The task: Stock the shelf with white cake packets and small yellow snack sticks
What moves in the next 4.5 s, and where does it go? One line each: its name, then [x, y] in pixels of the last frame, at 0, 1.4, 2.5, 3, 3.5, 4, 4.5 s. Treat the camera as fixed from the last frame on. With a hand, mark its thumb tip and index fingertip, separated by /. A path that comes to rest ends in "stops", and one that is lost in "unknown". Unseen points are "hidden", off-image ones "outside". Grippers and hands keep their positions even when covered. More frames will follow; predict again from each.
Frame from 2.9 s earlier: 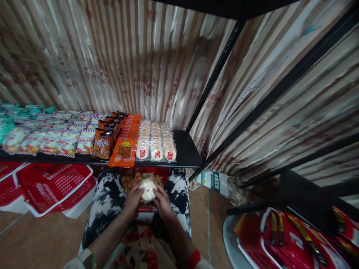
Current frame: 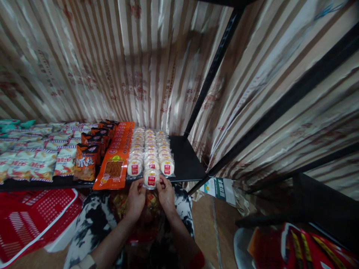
round white cake packet with red label: [151, 179] [157, 176] [169, 171] [168, 168] [167, 165] stops
left hand: [142, 188]/[145, 181] [149, 185]/[151, 178] [163, 180]/[164, 172] [165, 183]/[172, 175] [164, 180]/[170, 173] [160, 177]/[168, 170] [158, 175]/[163, 168]
right hand: [158, 181]/[158, 176] [164, 182]/[165, 173] [173, 175]/[175, 166] [173, 173]/[175, 166] [173, 170]/[174, 162] [172, 169]/[175, 164] [166, 165]/[165, 156]

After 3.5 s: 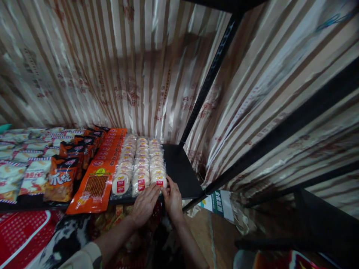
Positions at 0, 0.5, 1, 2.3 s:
left hand: [154, 200]/[161, 190] [149, 196]/[159, 188] [147, 193]/[154, 184] [132, 185]/[129, 172]
right hand: [164, 187]/[166, 177] [164, 185]/[167, 180] [157, 180]/[156, 169] [154, 178]/[156, 167]

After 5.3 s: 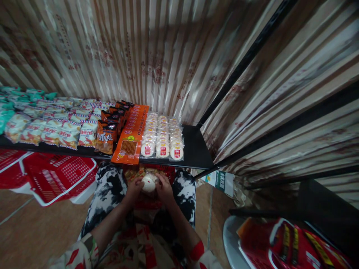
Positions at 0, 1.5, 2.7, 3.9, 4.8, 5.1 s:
round white cake packet with red label: [149, 183] [154, 173] [162, 156] [165, 151] stops
right hand: [158, 182]/[155, 175] [160, 174]/[158, 173] [168, 159]/[170, 151] [181, 145]/[184, 139] [175, 145]/[178, 138] [176, 144]/[179, 138]

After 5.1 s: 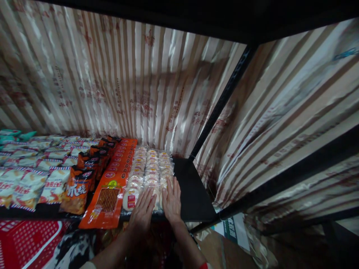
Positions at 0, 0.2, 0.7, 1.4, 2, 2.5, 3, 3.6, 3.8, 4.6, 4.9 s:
left hand: [148, 209]/[157, 196] [149, 208]/[158, 196] [153, 206]/[156, 192] [152, 202]/[155, 188] [153, 204]/[155, 190] [144, 205]/[139, 191] [140, 196]/[136, 182] [144, 191]/[137, 177] [147, 191]/[139, 177] [173, 205]/[176, 194] [170, 200]/[176, 192]
right hand: [165, 190]/[168, 179] [164, 190]/[167, 180] [164, 189]/[167, 178] [163, 187]/[167, 177] [166, 186]/[169, 176] [165, 186]/[168, 177] [165, 186]/[168, 177] [170, 183]/[174, 175] [169, 183]/[171, 175] unknown

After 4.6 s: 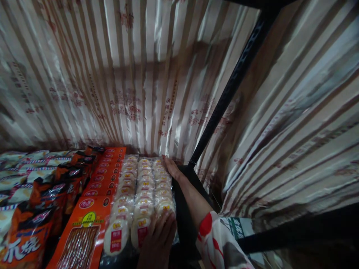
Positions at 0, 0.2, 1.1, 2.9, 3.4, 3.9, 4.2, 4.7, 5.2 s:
left hand: [174, 242]/[177, 223] [169, 235]/[177, 220] [159, 252]/[156, 228] unknown

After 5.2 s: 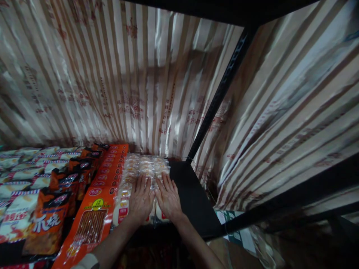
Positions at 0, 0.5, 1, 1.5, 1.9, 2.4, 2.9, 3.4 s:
left hand: [152, 193]/[150, 180] [150, 178]/[147, 169] [142, 173]/[138, 164] [139, 169]/[134, 161] [135, 166]/[132, 158] [134, 163]/[132, 157] [132, 164]/[133, 159] [129, 155]/[131, 152]
right hand: [158, 190]/[157, 179] [153, 177]/[156, 168] [146, 174]/[147, 165] [146, 174]/[147, 165] [138, 172]/[138, 164] [139, 167]/[139, 161] [139, 157]/[135, 155] [139, 153]/[137, 153]

